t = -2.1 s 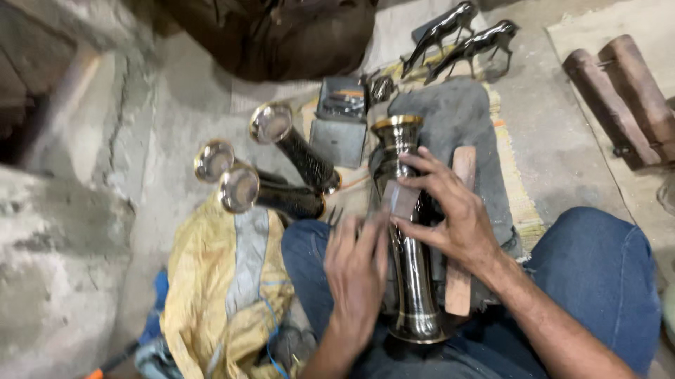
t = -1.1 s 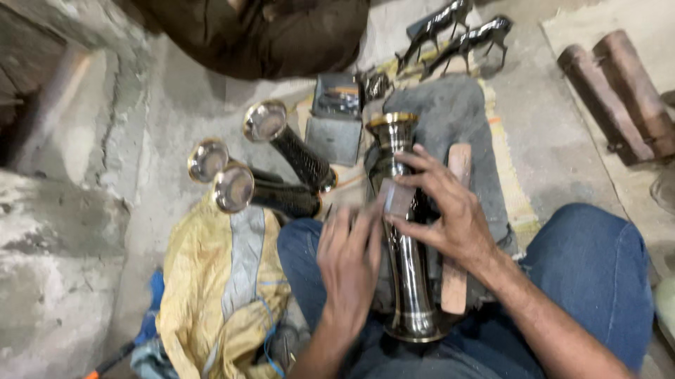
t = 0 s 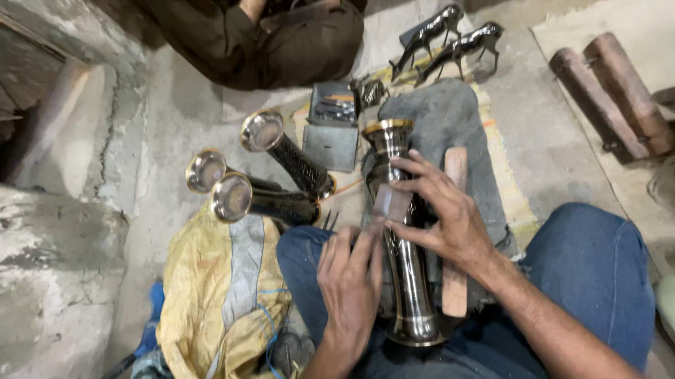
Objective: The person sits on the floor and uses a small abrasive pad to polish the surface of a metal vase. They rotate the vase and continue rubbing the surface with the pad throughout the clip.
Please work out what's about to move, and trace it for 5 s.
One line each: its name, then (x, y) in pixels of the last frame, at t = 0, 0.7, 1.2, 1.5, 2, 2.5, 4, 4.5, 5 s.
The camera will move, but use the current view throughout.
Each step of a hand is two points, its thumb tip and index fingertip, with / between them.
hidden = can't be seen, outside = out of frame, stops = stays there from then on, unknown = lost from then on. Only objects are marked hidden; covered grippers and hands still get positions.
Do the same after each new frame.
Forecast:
left hand: (377, 232)/(377, 209) (378, 229)/(378, 207) (378, 221)/(377, 203) (376, 217)/(373, 201) (372, 229)/(370, 208) stops

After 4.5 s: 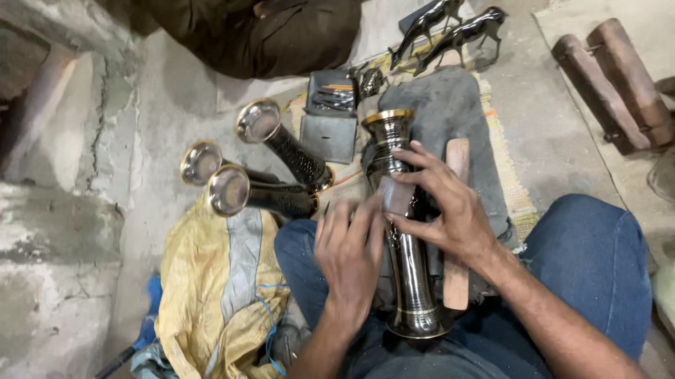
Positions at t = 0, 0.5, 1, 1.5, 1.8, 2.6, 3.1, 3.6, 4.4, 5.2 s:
tiny metal tool bit: hidden hidden hidden hidden hidden hidden (358, 214) (356, 223) (379, 200) (380, 198)
left hand: (376, 217)/(374, 197) (375, 218)/(374, 200) (375, 219)/(374, 199) (377, 215)/(374, 202) (379, 214)/(378, 195) (373, 220)/(372, 198) (354, 222)/(353, 209) (345, 238)/(345, 226) (372, 210)/(375, 195) (374, 213)/(374, 196)

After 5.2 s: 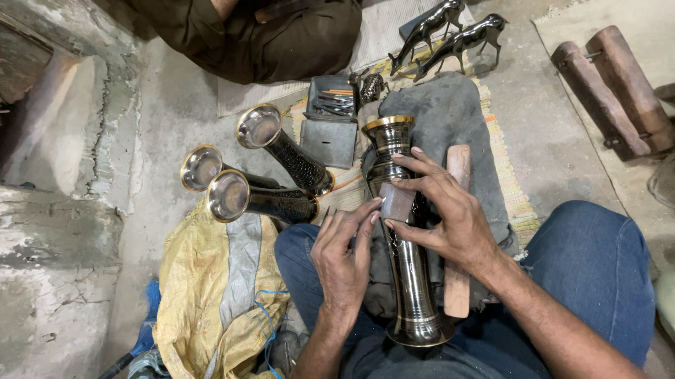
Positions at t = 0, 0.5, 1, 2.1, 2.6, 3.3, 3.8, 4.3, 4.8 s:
left hand: (374, 219)/(374, 202) (375, 231)/(377, 197) (382, 226)/(384, 198) (370, 225)/(369, 207) (373, 224)/(374, 201) (383, 232)/(383, 205) (379, 222)/(378, 202) (376, 218)/(374, 196) (373, 221)/(376, 198)

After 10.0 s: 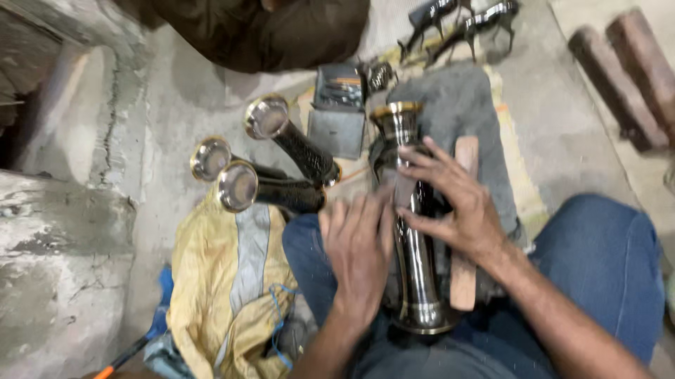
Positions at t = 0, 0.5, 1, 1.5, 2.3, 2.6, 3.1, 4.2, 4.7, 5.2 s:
small gray abrasive pad: (400, 188) (398, 189) (393, 189) (403, 189) (404, 184) (405, 183) (406, 176) stops
tiny metal tool bit: hidden hidden hidden hidden (399, 188) (402, 186) (407, 185) (411, 186) stops
left hand: (386, 212)/(384, 193) (391, 211)/(390, 191) (383, 212)/(382, 192) (389, 204)/(387, 186) (389, 195)/(400, 186) (392, 193)/(404, 184) (400, 191)/(407, 186) (402, 193)/(410, 186) (402, 194)/(411, 189) (404, 198)/(411, 189)
right hand: (403, 215)/(403, 170) (404, 217)/(402, 172) (400, 217)/(403, 174) (403, 215)/(403, 171) (408, 213)/(411, 166) (410, 212)/(412, 179) (414, 192)/(410, 184) (417, 192)/(415, 183) (417, 196)/(414, 188) (419, 197)/(416, 187)

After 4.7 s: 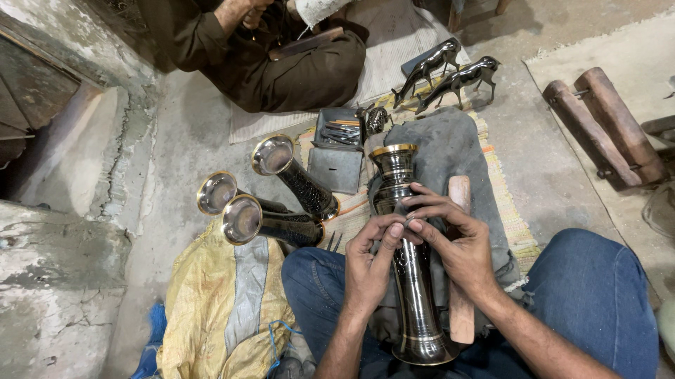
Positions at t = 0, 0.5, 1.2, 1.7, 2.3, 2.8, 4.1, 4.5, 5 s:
small gray abrasive pad: (405, 211) (405, 212) (406, 213) (406, 213) (406, 212) (406, 212) (398, 218) stops
tiny metal tool bit: (407, 221) (409, 222) (412, 222) (414, 222) (414, 223) (414, 223) (390, 224) hidden hidden
left hand: (400, 227)/(408, 222) (401, 230)/(408, 222) (404, 230)/(410, 222) (406, 232)/(409, 221) (407, 232)/(410, 222) (405, 232)/(408, 223) (384, 241)/(383, 221) (378, 247)/(380, 222) (379, 247)/(380, 225)

